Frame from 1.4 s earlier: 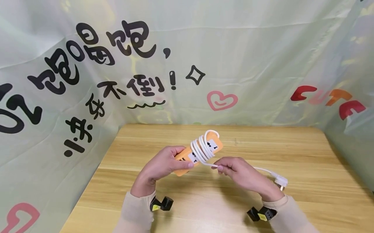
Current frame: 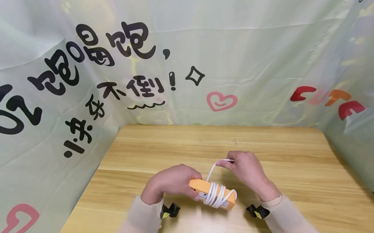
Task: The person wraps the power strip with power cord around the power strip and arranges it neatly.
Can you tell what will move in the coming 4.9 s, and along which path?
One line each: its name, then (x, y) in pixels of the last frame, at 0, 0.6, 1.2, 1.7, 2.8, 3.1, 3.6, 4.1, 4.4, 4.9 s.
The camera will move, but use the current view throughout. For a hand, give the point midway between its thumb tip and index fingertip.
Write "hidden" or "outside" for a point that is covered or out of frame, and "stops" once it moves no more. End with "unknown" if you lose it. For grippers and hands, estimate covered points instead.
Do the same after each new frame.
orange power strip with white cord: (213, 194) (207, 178) (203, 160) (201, 155) (198, 147) (197, 146) (194, 146) (202, 158) (210, 190) (211, 187)
left hand: (201, 196) (201, 187) (199, 170) (199, 164) (195, 155) (196, 155) (188, 153) (194, 162) (204, 186) (206, 186)
right hand: (227, 168) (217, 170) (214, 165) (212, 172) (215, 173) (218, 170) (222, 169) (225, 172) (227, 173) (216, 166)

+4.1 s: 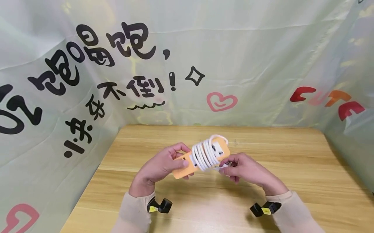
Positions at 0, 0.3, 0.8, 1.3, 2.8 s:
orange power strip with white cord: (202, 158) (210, 190) (210, 187) (208, 173) (211, 167)
left hand: (194, 163) (204, 186) (206, 186) (213, 165) (211, 172)
right hand: (225, 172) (226, 173) (215, 166) (212, 167) (220, 166)

